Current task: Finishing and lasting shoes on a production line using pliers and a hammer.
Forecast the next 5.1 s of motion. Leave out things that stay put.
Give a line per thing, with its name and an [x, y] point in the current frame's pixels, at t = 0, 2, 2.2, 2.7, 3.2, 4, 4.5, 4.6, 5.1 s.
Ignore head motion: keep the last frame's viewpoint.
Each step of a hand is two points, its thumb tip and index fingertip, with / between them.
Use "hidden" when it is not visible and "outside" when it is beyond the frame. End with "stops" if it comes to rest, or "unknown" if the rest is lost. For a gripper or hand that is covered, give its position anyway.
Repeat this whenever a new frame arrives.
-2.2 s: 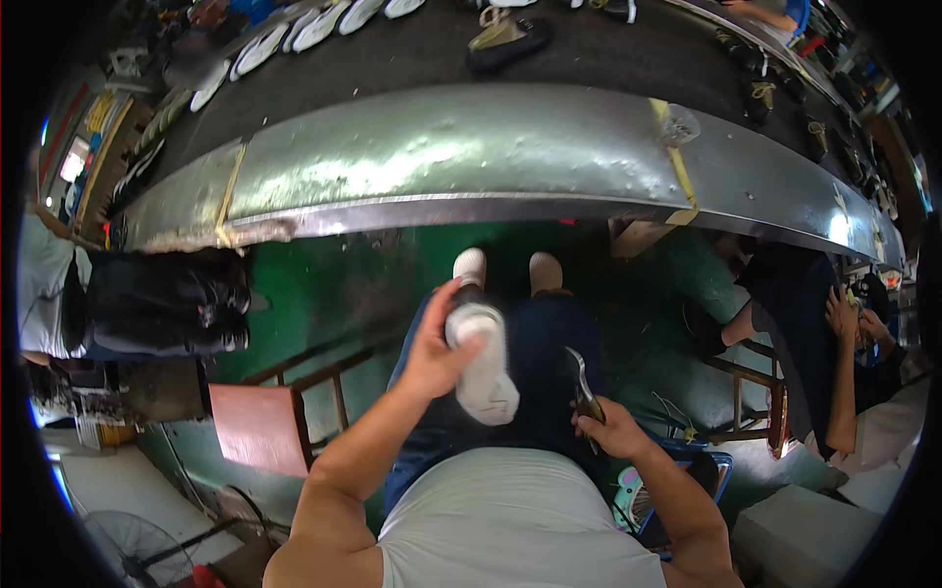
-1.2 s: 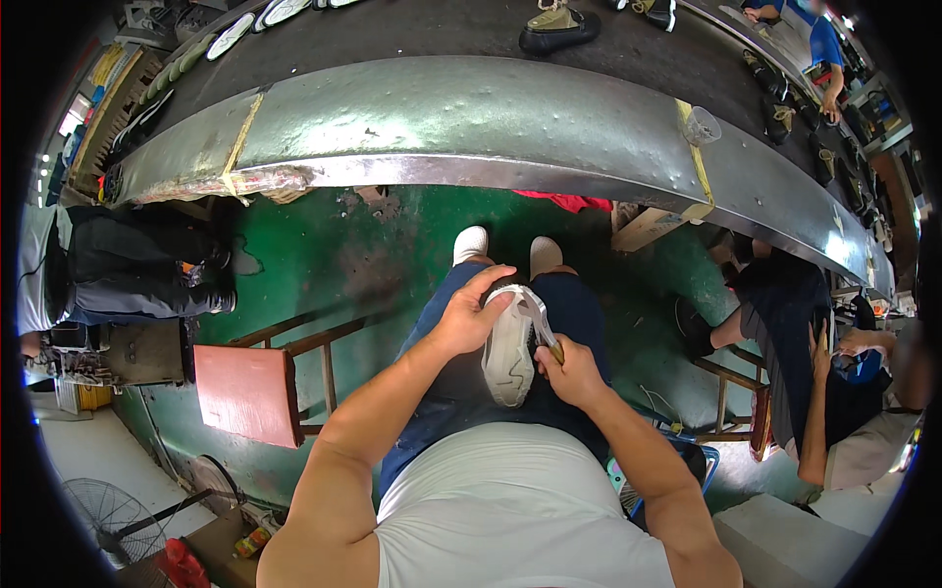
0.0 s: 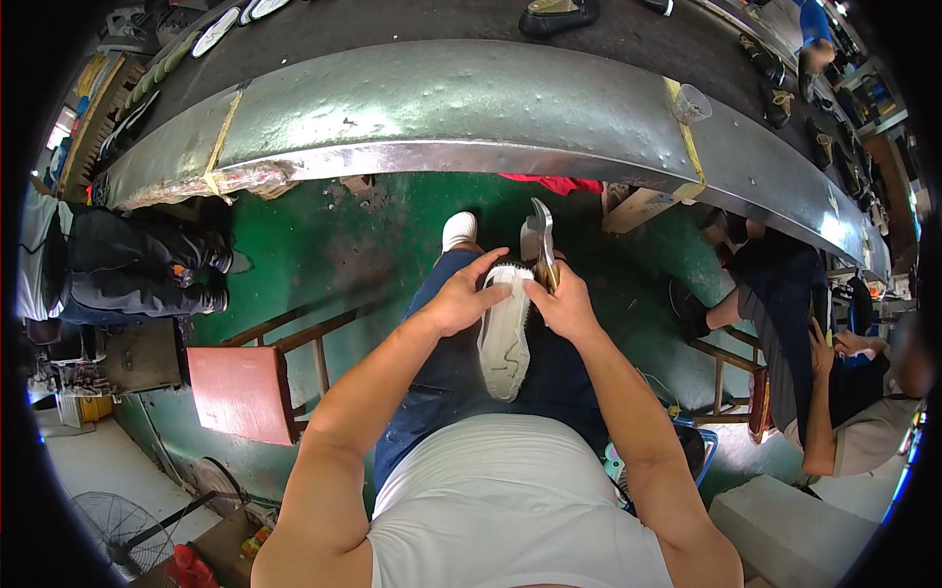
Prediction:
metal lasting pliers: [543, 247] [583, 342] [560, 365] [547, 357] [532, 345] [556, 328] [539, 275] [536, 293] [532, 326]
black and olive loafer on a last: [505, 332] [529, 327] [533, 326] [533, 323] [522, 316] stops
left hand: [509, 292]/[510, 253] [505, 375]/[501, 316] [517, 382]/[501, 322] [519, 381]/[495, 321] [479, 304]/[500, 312] [510, 319]/[512, 284] [518, 331]/[519, 289] [521, 344]/[522, 301] [508, 352]/[488, 317]
right hand: [521, 285]/[540, 272] [581, 379]/[584, 357] [580, 375]/[575, 350] [575, 374]/[569, 355] [552, 366]/[561, 358] [559, 351]/[557, 357] [547, 294]/[560, 303] [547, 312]/[560, 320] [545, 349]/[552, 353]

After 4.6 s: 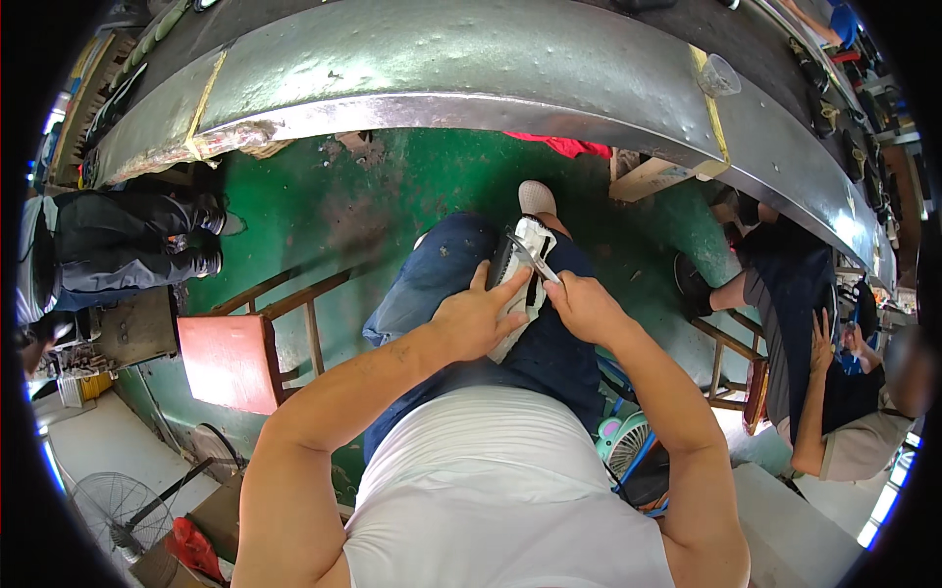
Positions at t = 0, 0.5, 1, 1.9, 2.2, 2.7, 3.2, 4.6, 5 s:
metal lasting pliers: [536, 262] [530, 299] [589, 316] [557, 299] [538, 286] [543, 305] [576, 294] [551, 338] [538, 366]
black and olive loafer on a last: [521, 287] [523, 287] [509, 257] [522, 288] [509, 285] [511, 292] [516, 292] stops
left hand: [517, 317]/[521, 270] [504, 324]/[483, 284] [501, 258]/[475, 212] [517, 275]/[507, 284] [492, 246]/[512, 253] [522, 256]/[521, 245] [538, 260]/[527, 248] [531, 279]/[513, 252] [529, 303]/[501, 246]
right hand: [547, 284]/[561, 292] [543, 325]/[550, 329] [574, 353]/[571, 337] [573, 332]/[575, 327] [552, 312]/[568, 314] [538, 329]/[533, 332] [588, 325]/[583, 327] [569, 368]/[571, 361] [572, 389]/[577, 376]

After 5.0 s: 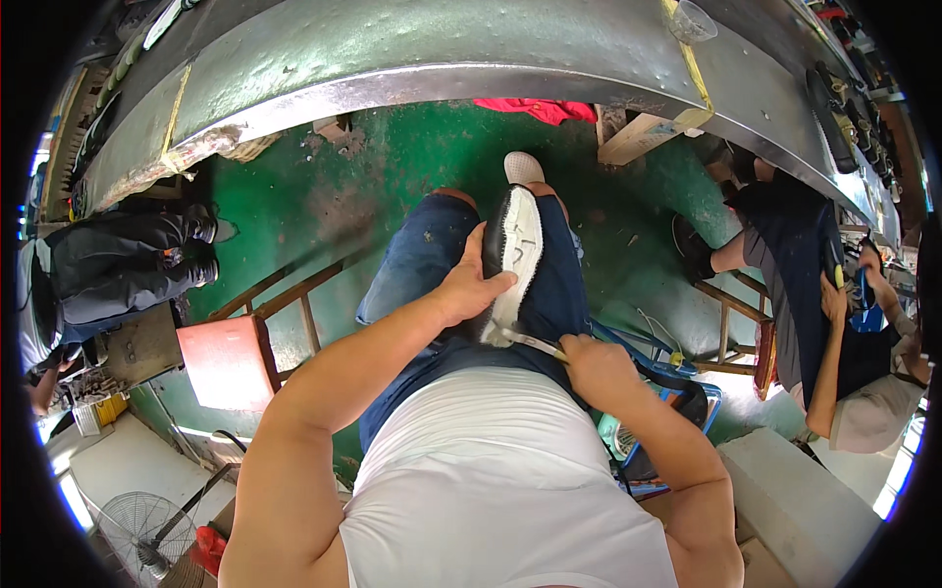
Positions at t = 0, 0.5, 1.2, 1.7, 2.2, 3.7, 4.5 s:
metal lasting pliers: [531, 343] [561, 311] [572, 269] [583, 312] [568, 304] hidden [564, 273]
black and olive loafer on a last: [511, 265] [507, 266] [506, 262] [470, 91] [492, 59] outside outside
left hand: [515, 277]/[483, 221] [500, 318]/[464, 251] [509, 266]/[469, 239] [416, 75]/[506, 79] [435, 52]/[515, 60] outside [321, 76]/[303, 5]
right hand: [569, 364]/[573, 351] [578, 348]/[578, 351] [582, 278]/[565, 298] [567, 348]/[589, 334] [558, 340]/[580, 325] [559, 221]/[565, 244] [561, 307]/[564, 307]

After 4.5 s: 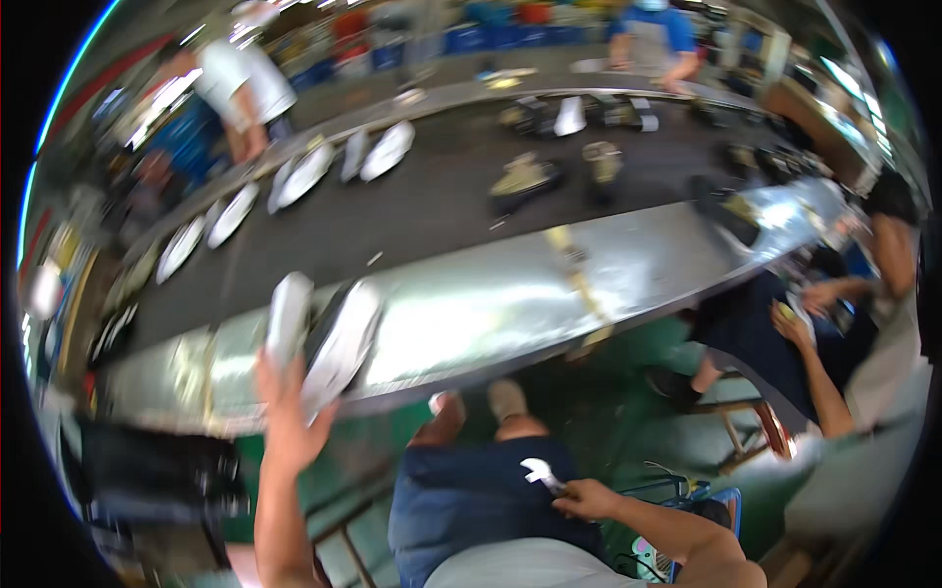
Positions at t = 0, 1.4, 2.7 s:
metal lasting pliers: [548, 479] [522, 498] [516, 484]
black loafer with white underside: [289, 323] [478, 532] [478, 519]
black loafer with white underside: [340, 345] [282, 365] [282, 365]
left hand: [325, 405]/[295, 356] [476, 481]/[467, 451] [477, 472]/[475, 443]
right hand: [554, 504]/[559, 501] [537, 521]/[531, 524] [535, 506]/[541, 494]

